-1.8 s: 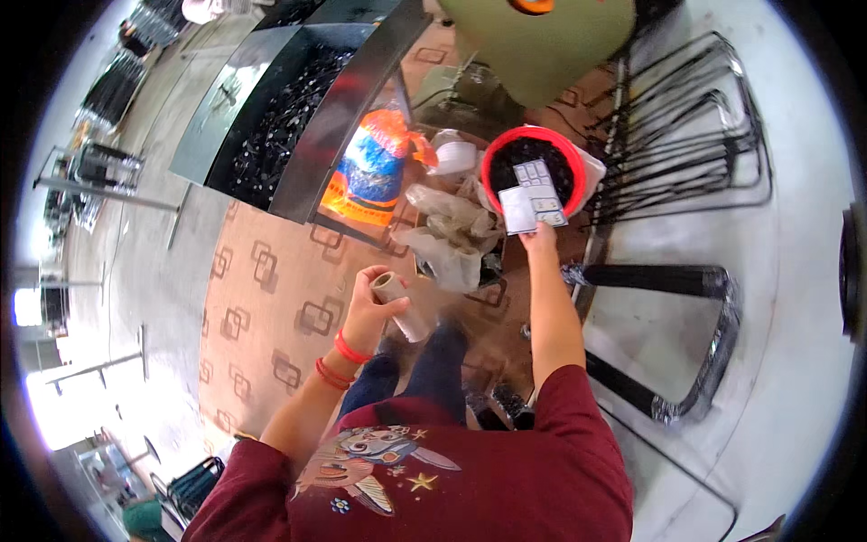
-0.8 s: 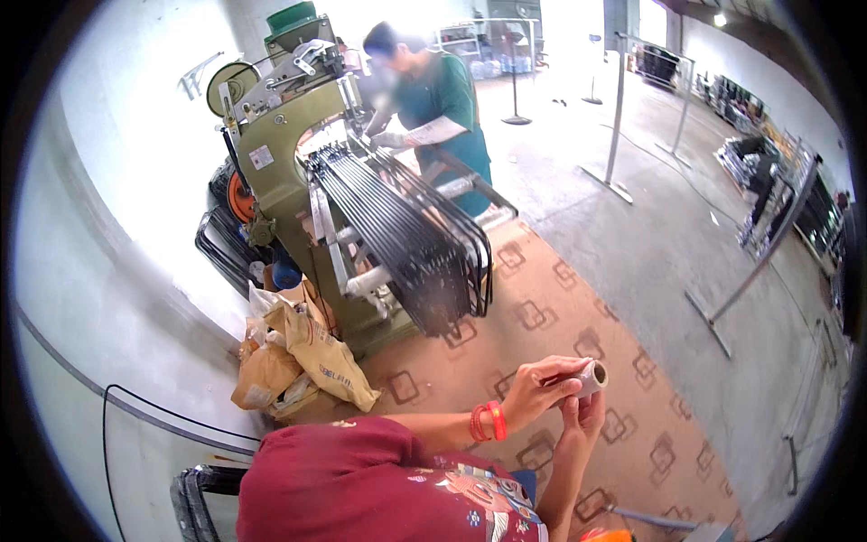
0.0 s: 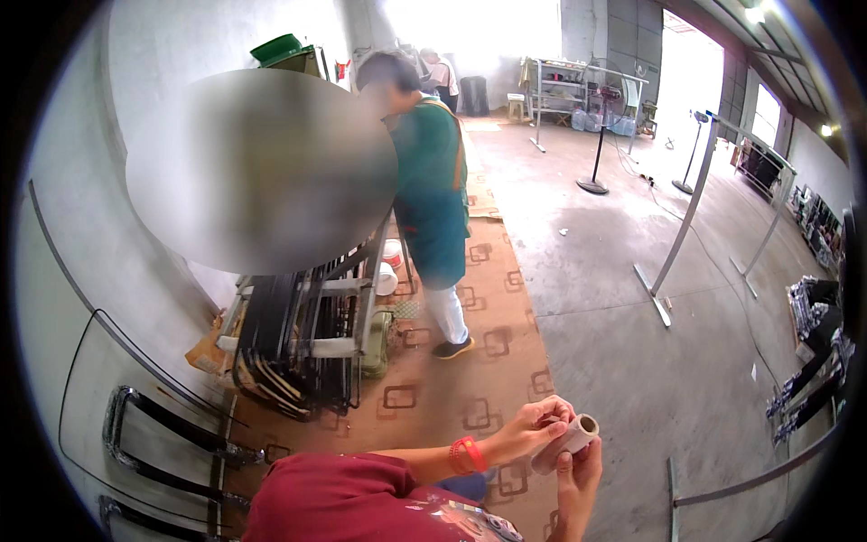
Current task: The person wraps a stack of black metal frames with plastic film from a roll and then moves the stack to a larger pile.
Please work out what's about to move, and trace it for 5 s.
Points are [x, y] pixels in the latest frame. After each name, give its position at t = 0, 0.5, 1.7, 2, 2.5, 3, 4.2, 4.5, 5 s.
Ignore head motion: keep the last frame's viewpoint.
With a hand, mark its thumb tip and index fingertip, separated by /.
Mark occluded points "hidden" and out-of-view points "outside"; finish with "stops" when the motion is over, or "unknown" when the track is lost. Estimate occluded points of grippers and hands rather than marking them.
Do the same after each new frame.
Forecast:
roll of clear plastic film: [566, 443] [642, 272] [544, 140] [522, 124] [474, 103] [433, 99] [370, 98] [360, 99] [339, 101]
left hand: [568, 425]/[563, 427] [629, 258]/[630, 255] [536, 132]/[537, 138] [519, 122]/[515, 122] [474, 109]/[468, 106] [432, 104]/[430, 104] [361, 99]/[362, 100] [347, 101]/[348, 103] [322, 108]/[321, 109]
right hand: [562, 454]/[579, 433] [642, 273]/[643, 263] [547, 138]/[540, 142] [525, 123]/[517, 126] [478, 102]/[470, 101] [436, 96]/[429, 99] [370, 95]/[367, 100] [359, 97]/[355, 101] [338, 103]/[337, 102]

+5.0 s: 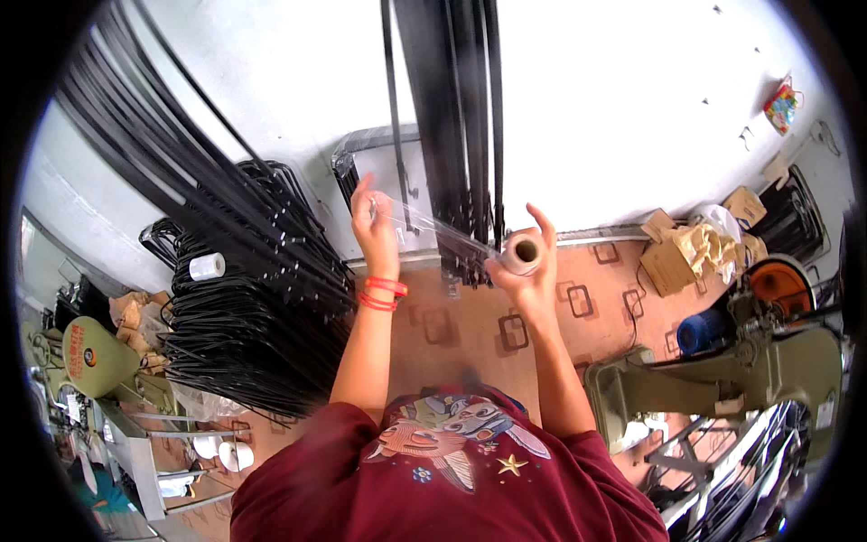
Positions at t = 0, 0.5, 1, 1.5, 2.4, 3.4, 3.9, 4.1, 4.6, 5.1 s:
roll of clear plastic film: [522, 255] [505, 226] [508, 212] [547, 234] [418, 154] [427, 181] [412, 188] [403, 200] [403, 253] [369, 259]
bundle of black metal frames: [454, 129] [386, 115] [419, 104] [448, 140] [500, 83] [462, 89] [470, 124] [469, 118] [479, 95] [454, 132]
left hand: [381, 195]/[383, 191] [407, 180]/[419, 176] [418, 153]/[469, 165] [434, 192]/[451, 193] [464, 192]/[488, 196] [436, 195]/[439, 181] [405, 189]/[432, 192] [410, 210]/[417, 210] [409, 262]/[406, 238] [357, 276]/[386, 238]
right hand: [492, 264]/[508, 247] [480, 240]/[497, 216] [481, 230]/[503, 208] [521, 253]/[532, 224] [425, 168]/[408, 153] [502, 226]/[483, 220] [457, 214]/[429, 198] [462, 201]/[464, 197] [474, 183]/[475, 179] [401, 255]/[394, 206]

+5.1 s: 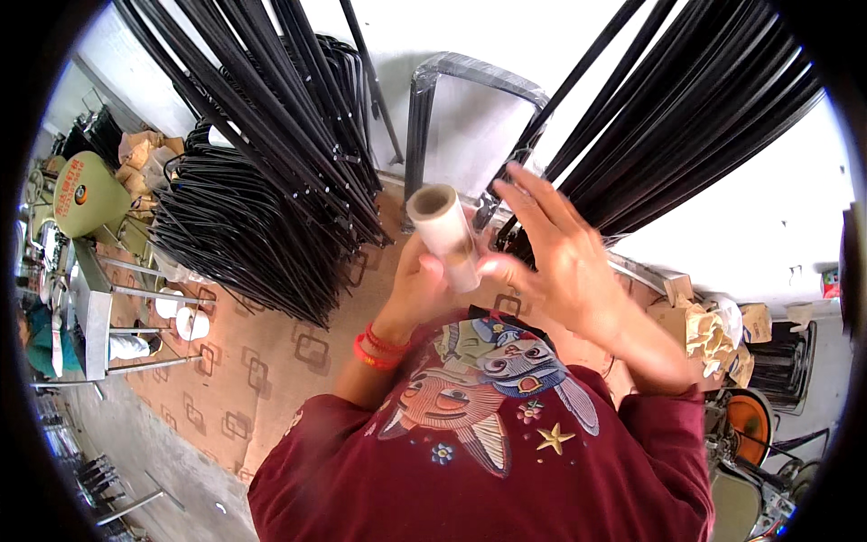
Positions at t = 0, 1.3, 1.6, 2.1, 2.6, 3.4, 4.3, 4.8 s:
roll of clear plastic film: [446, 236] [477, 311] [477, 279] [474, 283] [470, 224] hidden [506, 164] [500, 160]
bundle of black metal frames: [664, 122] [664, 122] [664, 122] [664, 122] [664, 122] [654, 99] [652, 155] [685, 154]
left hand: [429, 261]/[471, 214] [495, 357]/[489, 247] [513, 304]/[506, 237] [520, 308]/[497, 265] [511, 257]/[483, 207] [547, 110]/[561, 122] [525, 153]/[517, 140] [562, 150]/[566, 136]
right hand: [490, 257]/[513, 194] [592, 340]/[599, 307] [588, 338]/[600, 321] [639, 293]/[633, 292] [634, 255]/[629, 249] [595, 153]/[572, 132] [587, 218]/[577, 188] [604, 214]/[593, 193]

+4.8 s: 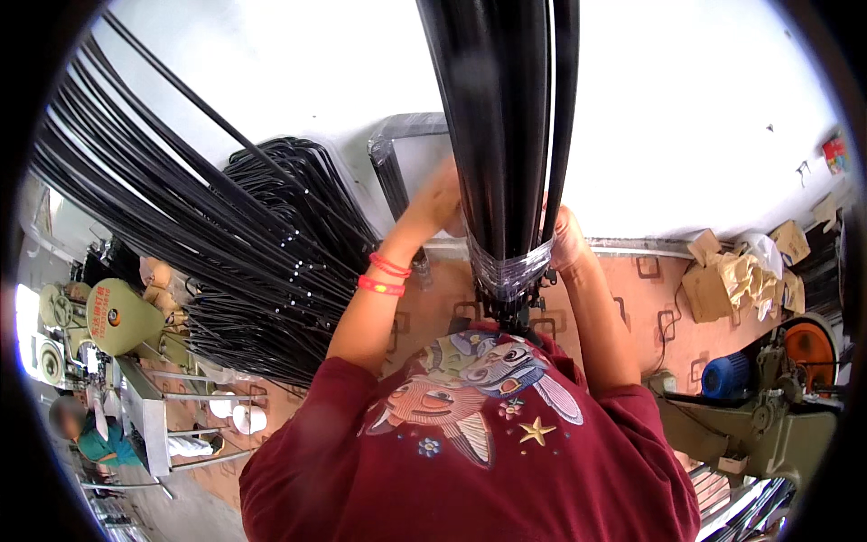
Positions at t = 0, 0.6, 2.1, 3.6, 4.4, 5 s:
roll of clear plastic film: [415, 215] [399, 216] [373, 284] [388, 400] [571, 182] [583, 228]
bundle of black metal frames: [504, 142] [499, 138] [527, 85] [526, 104] [442, 133] [419, 146]
left hand: [471, 180]/[479, 162] [378, 215]/[404, 197] [385, 310]/[386, 269] [420, 412]/[390, 374] [559, 152]/[576, 169] [535, 143]/[539, 149]
right hand: [527, 222]/[511, 206] [528, 226]/[489, 204] [501, 206]/[477, 225] [479, 213]/[466, 232] [574, 237]/[582, 223] [568, 241]/[574, 213]

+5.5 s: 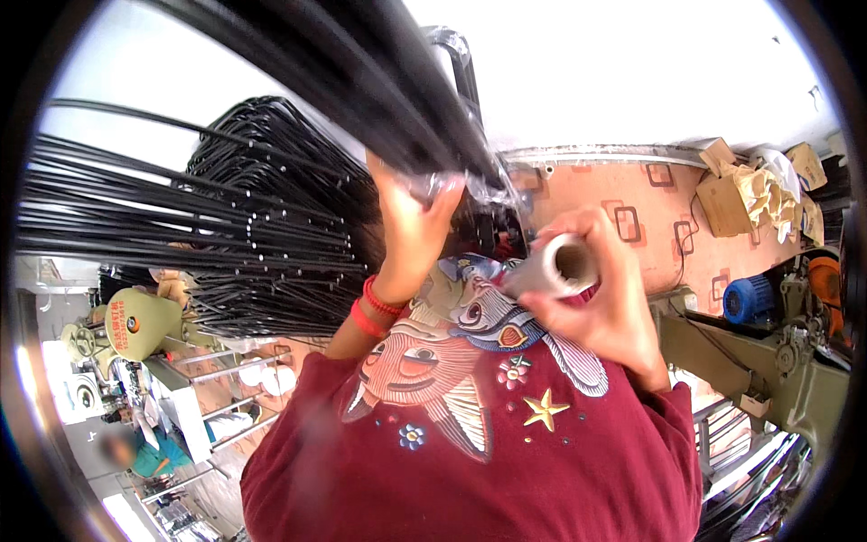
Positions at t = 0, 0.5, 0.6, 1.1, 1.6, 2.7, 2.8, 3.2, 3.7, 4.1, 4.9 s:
roll of clear plastic film: [553, 270] [403, 223] [400, 211] [407, 186] hidden [475, 273] [456, 273] [343, 219] [448, 156] [549, 110] [533, 222]
bundle of black metal frames: [373, 88] [377, 89] [395, 87] [413, 66] [417, 67] [363, 90] [363, 90] [363, 90] [363, 90] [440, 54] [431, 105]
left hand: [457, 180]/[381, 128] [394, 202]/[374, 159] [408, 236]/[401, 174] [438, 207]/[410, 166] [405, 77]/[434, 72] [500, 291]/[490, 219] [483, 269]/[474, 230] [320, 211]/[343, 201] [407, 104]/[421, 94] [473, 138]/[431, 80] [446, 166]/[393, 137]
right hand: [529, 298]/[549, 238] [395, 244]/[405, 178] [387, 229]/[405, 166] [391, 112]/[461, 37] [403, 161]/[446, 94] [496, 288]/[492, 233] [489, 301]/[476, 247] [462, 147]/[449, 136] [419, 105]/[411, 100] [533, 132]/[522, 107] [511, 225]/[538, 196]

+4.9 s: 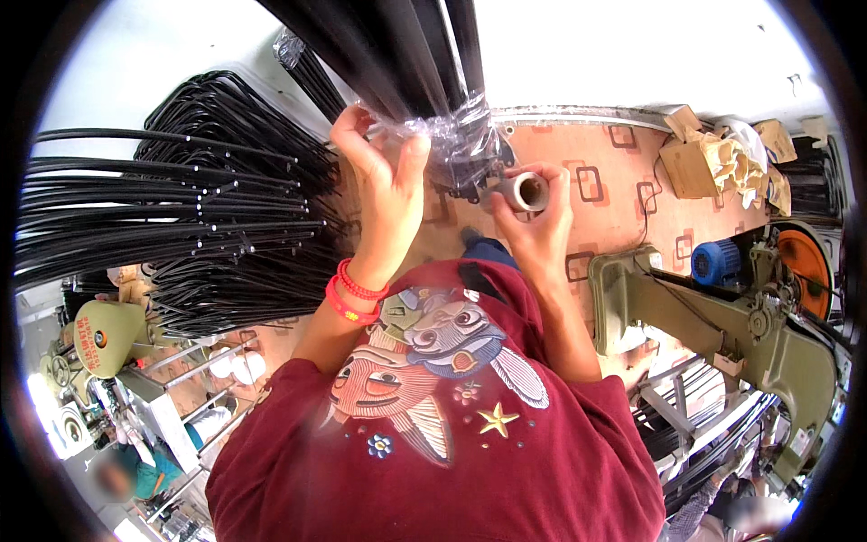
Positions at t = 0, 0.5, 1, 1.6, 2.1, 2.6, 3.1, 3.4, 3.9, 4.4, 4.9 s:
roll of clear plastic film: [519, 194] [454, 246] [351, 217] [429, 86] [479, 120] [530, 159] [433, 206] [439, 228] [362, 168] [442, 97] hidden
bundle of black metal frames: [413, 68] [408, 112] [461, 72] [527, 3] [501, 32] [424, 112] [428, 141] [420, 55] [420, 55] [420, 55] [461, 32]
left hand: [430, 137]/[365, 105] [463, 271]/[456, 236] [375, 236]/[361, 210] [424, 96]/[431, 83] [459, 196]/[419, 129] [448, 190]/[388, 136] [432, 183]/[380, 134] [426, 240]/[421, 203] [374, 191]/[358, 162] [429, 115]/[435, 89] [439, 119]/[468, 120]
right hand: [495, 197]/[525, 167] [453, 280]/[475, 222] [441, 109]/[430, 107] [425, 112]/[420, 96] [521, 147]/[524, 123] [497, 175]/[509, 152] [426, 216]/[454, 197] [427, 256]/[440, 213] [451, 113]/[436, 108] [448, 120]/[441, 112] [540, 158]/[541, 136]

